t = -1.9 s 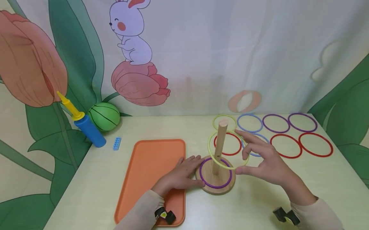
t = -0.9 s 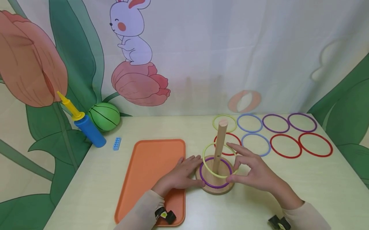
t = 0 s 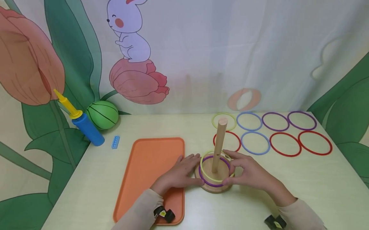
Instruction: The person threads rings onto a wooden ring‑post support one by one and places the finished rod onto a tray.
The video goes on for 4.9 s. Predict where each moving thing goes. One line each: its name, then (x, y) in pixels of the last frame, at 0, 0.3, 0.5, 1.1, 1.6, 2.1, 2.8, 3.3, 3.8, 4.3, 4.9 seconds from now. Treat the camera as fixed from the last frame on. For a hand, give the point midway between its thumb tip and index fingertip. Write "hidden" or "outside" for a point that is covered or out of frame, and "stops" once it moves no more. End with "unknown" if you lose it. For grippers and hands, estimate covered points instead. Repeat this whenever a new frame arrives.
right hand: (225, 175) (224, 177) (224, 177) (222, 180) (219, 174) (216, 172) (215, 171) (218, 163) (243, 145) (290, 134) (305, 144)

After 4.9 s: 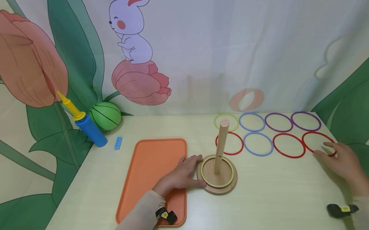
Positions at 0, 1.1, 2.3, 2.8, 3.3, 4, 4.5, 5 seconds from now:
red plastic ring: (319, 144) (329, 152) (302, 139) (290, 132) (283, 132) (268, 124) (263, 120) (245, 120)
right hand: (309, 145) (313, 159) (292, 149) (284, 144) (279, 147) (267, 143) (265, 139) (251, 140)

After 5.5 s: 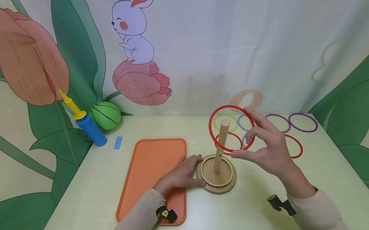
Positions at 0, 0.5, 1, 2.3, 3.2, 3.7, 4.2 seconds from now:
red plastic ring: (232, 128) (224, 142) (222, 152) (219, 165) (218, 167) (216, 169) (217, 170)
right hand: (239, 148) (231, 158) (224, 167) (221, 176) stops

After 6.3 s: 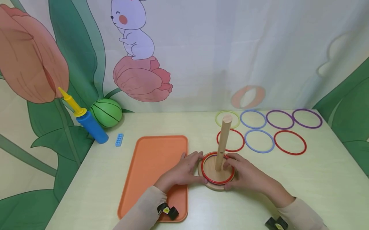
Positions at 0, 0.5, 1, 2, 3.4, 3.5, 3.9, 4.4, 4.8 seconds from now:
red plastic ring: (290, 142) (290, 142) (290, 142) (296, 148) (301, 146) (301, 146) (297, 140) (295, 128) (295, 124)
right hand: (221, 174) (226, 166) (263, 144) (291, 156) (296, 150) (294, 150) (291, 146) (289, 136) (289, 132)

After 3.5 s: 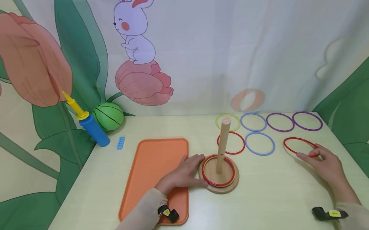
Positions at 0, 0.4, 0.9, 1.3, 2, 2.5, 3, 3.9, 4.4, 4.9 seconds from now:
red plastic ring: (301, 148) (297, 142) (295, 130) (294, 125) (293, 115) (286, 108) (266, 108) (236, 119) (230, 129) (227, 135)
right hand: (295, 152) (291, 148) (289, 138) (288, 134) (290, 131) (285, 126) (268, 126) (242, 140) (235, 149) (231, 155)

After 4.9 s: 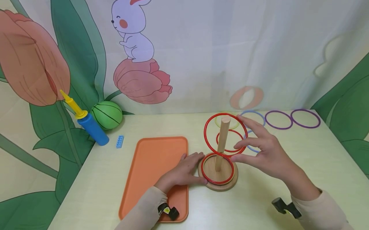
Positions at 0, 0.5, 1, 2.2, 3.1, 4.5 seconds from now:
red plastic ring: (226, 134) (224, 142) (222, 154) (221, 165) stops
right hand: (230, 154) (227, 158) (225, 166) (223, 173) (221, 173) (254, 142)

